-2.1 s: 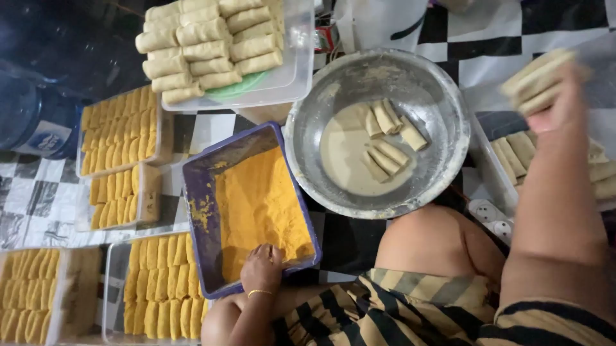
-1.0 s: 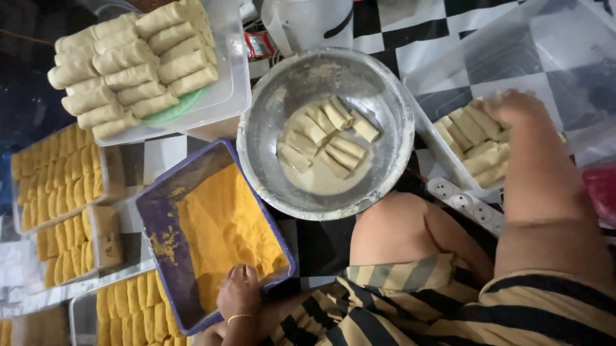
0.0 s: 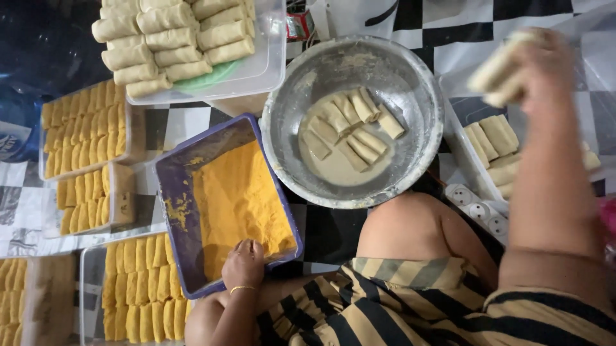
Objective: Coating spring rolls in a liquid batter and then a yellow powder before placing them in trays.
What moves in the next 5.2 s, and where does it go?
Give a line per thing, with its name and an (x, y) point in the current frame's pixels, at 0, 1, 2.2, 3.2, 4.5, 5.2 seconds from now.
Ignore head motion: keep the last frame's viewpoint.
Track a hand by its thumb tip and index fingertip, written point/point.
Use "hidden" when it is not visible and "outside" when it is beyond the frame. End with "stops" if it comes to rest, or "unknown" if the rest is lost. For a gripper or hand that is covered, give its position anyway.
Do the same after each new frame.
bunch of pale spring rolls: (506, 69) (382, 101) (382, 101) hidden hidden hidden
bunch of pale spring rolls: (491, 138) (486, 138) (512, 110) (385, 76) stops
spring roll: hidden hidden hidden (325, 126) (283, 221) (275, 212)
spring roll: hidden hidden hidden hidden (340, 165) (346, 153)
left hand: (255, 244)/(256, 250) (253, 246)/(254, 255) (259, 245)/(260, 254) (270, 239)/(267, 247) (278, 223)/(279, 223) (268, 200)/(259, 207)
right hand: (519, 53)/(530, 33) (457, 121)/(477, 126) (512, 114)/(517, 89) (321, 141)/(323, 134) (274, 221)/(268, 216) (358, 156)/(358, 142)

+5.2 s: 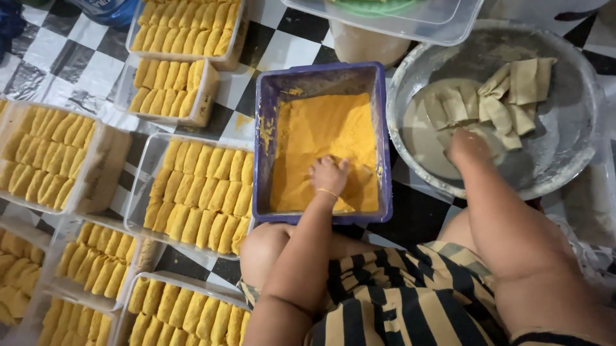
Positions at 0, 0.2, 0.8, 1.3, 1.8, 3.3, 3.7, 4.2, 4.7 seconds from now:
spring roll: (339, 175) (357, 179) (345, 147) (343, 128) stops
spring roll: (450, 144) (455, 143) (469, 127) (366, 187) (359, 174) (350, 106) stops
spring roll: hidden hidden hidden (478, 153) (479, 135) (361, 180) (360, 174) (368, 189) (341, 128)
spring roll: hidden hidden hidden hidden hidden (491, 139) (478, 136) (481, 121) (363, 183)
left hand: (348, 160)/(331, 164) (349, 155)/(349, 159) (360, 161)/(338, 151) (366, 178)/(348, 182) (368, 172)/(358, 174) (349, 157)/(340, 171) (365, 177)/(355, 168) (380, 184)/(363, 186) (342, 167)/(334, 178)
right hand: (456, 152)/(459, 139) (458, 138)/(462, 137) (479, 92)/(456, 112) (377, 175)/(370, 171) (469, 141)/(487, 135) (404, 137)/(402, 127) (476, 144)/(481, 136) (488, 110)/(476, 110) (372, 168)/(365, 168)

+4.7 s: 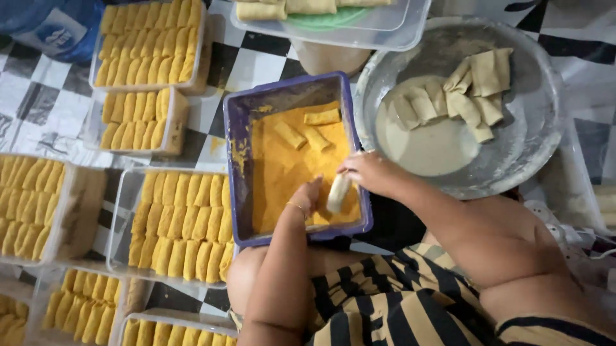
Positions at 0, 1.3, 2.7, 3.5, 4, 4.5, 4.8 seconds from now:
spring roll: (338, 192) (327, 141) (332, 117) stops
spring roll: (405, 112) (403, 101) (337, 190) (341, 188) (333, 134) (324, 131) (324, 131)
spring roll: hidden hidden (420, 102) (413, 111) (414, 122) (381, 134) (341, 191)
left hand: (322, 175)/(317, 186) (326, 159)/(314, 148) (330, 173)/(326, 184) (343, 187)/(334, 177) (334, 169)/(322, 155) (336, 205)/(333, 199) (334, 173)/(329, 186)
right hand: (348, 175)/(341, 176) (402, 108)/(411, 109) (374, 137)/(369, 129) (417, 126)/(415, 111) (409, 122)/(411, 115) (384, 155)/(376, 126) (363, 148)/(357, 142)

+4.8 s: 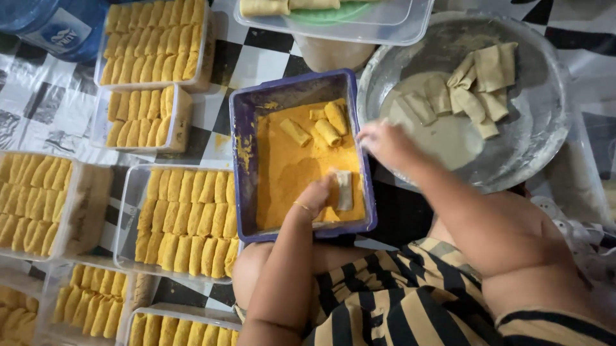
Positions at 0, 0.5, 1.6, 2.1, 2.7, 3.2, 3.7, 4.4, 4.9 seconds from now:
spring roll: (344, 190) (345, 188) (271, 137) stops
spring roll: (420, 108) (415, 107) (367, 153) (337, 178) (348, 189) (295, 129) stops
spring roll: hidden hidden hidden (444, 94) (431, 104) (443, 101) (340, 189) (341, 192) (294, 149)
spring roll: hidden hidden hidden hidden hidden hidden (437, 125) (421, 123) (390, 115)
left hand: (336, 172)/(331, 185) (331, 170)/(321, 173) (320, 198)/(316, 188) (341, 188)/(328, 177) (353, 203)/(338, 189) (328, 180)/(316, 170) (335, 173)/(328, 184) (336, 173)/(338, 171) (307, 185)/(289, 186)
right hand: (365, 147)/(359, 141) (417, 111)/(427, 103) (365, 165)/(360, 139) (436, 97)/(445, 85) (424, 124)/(427, 117) (428, 96)/(439, 87) (370, 148)/(361, 141) (421, 122)/(426, 117) (383, 147)/(386, 120)

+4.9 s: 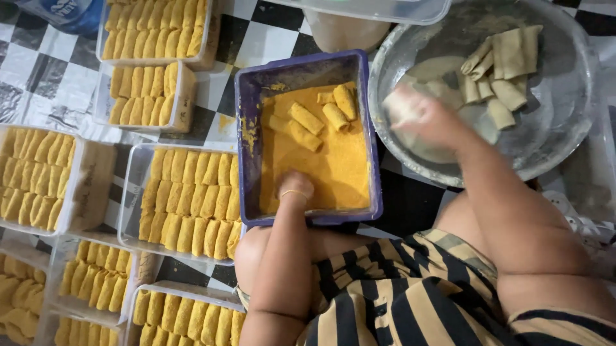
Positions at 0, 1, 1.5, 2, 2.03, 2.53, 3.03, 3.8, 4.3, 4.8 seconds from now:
spring roll: (404, 106) (350, 182) (337, 149) (323, 139) stops
spring roll: (445, 94) (444, 83) (464, 83) (346, 178) (348, 178) (348, 185) (354, 181) (320, 97) stops
spring roll: hidden hidden hidden hidden hidden (468, 91) (460, 112) (384, 132) (343, 169) (337, 170)
spring roll: hidden hidden hidden hidden hidden hidden hidden (499, 116) (484, 87) (459, 99)
left hand: (313, 174)/(295, 173) (337, 154)/(341, 161) (348, 163)/(333, 156) (345, 168)/(341, 177) (351, 177)/(343, 178) (345, 166)/(331, 173) (366, 189)/(346, 183) (342, 187)/(346, 189) (352, 180)/(338, 169) (349, 166)/(344, 168)
right hand: (395, 139)/(399, 111) (441, 92)/(445, 85) (451, 78)/(467, 64) (378, 138)/(371, 130) (393, 125)/(385, 116) (461, 92)/(477, 80) (462, 108)/(466, 98) (395, 155)/(387, 138) (463, 94)/(470, 82) (454, 112)/(469, 97)

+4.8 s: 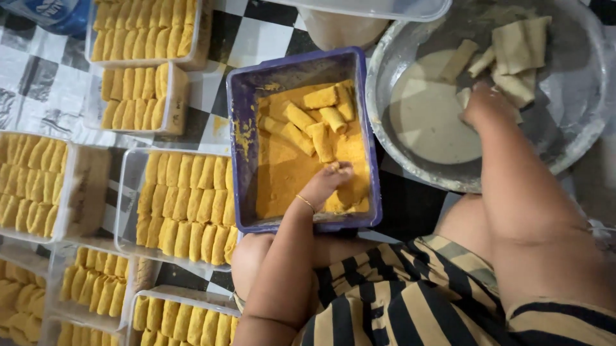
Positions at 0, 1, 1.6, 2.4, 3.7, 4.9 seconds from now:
spring roll: (340, 177) (326, 133) (326, 133) (326, 133) hidden hidden
spring roll: (467, 100) (347, 185) (342, 195) (352, 127) stops
spring roll: hidden (426, 98) (436, 100) (401, 117) (329, 134) (329, 134)
spring roll: hidden hidden hidden (447, 98) (425, 111) (349, 190)
spring roll: hidden hidden hidden hidden (452, 107) (441, 95)
left hand: (352, 174)/(347, 174) (344, 193)/(341, 183) (350, 174)/(348, 183) (343, 161)/(338, 154) (341, 202)/(336, 190) (350, 174)/(343, 182)
right hand: (461, 114)/(477, 98) (394, 126)/(390, 119) (435, 107)/(436, 103) (417, 125)/(414, 110) (424, 105)/(416, 111) (445, 97)/(449, 94)

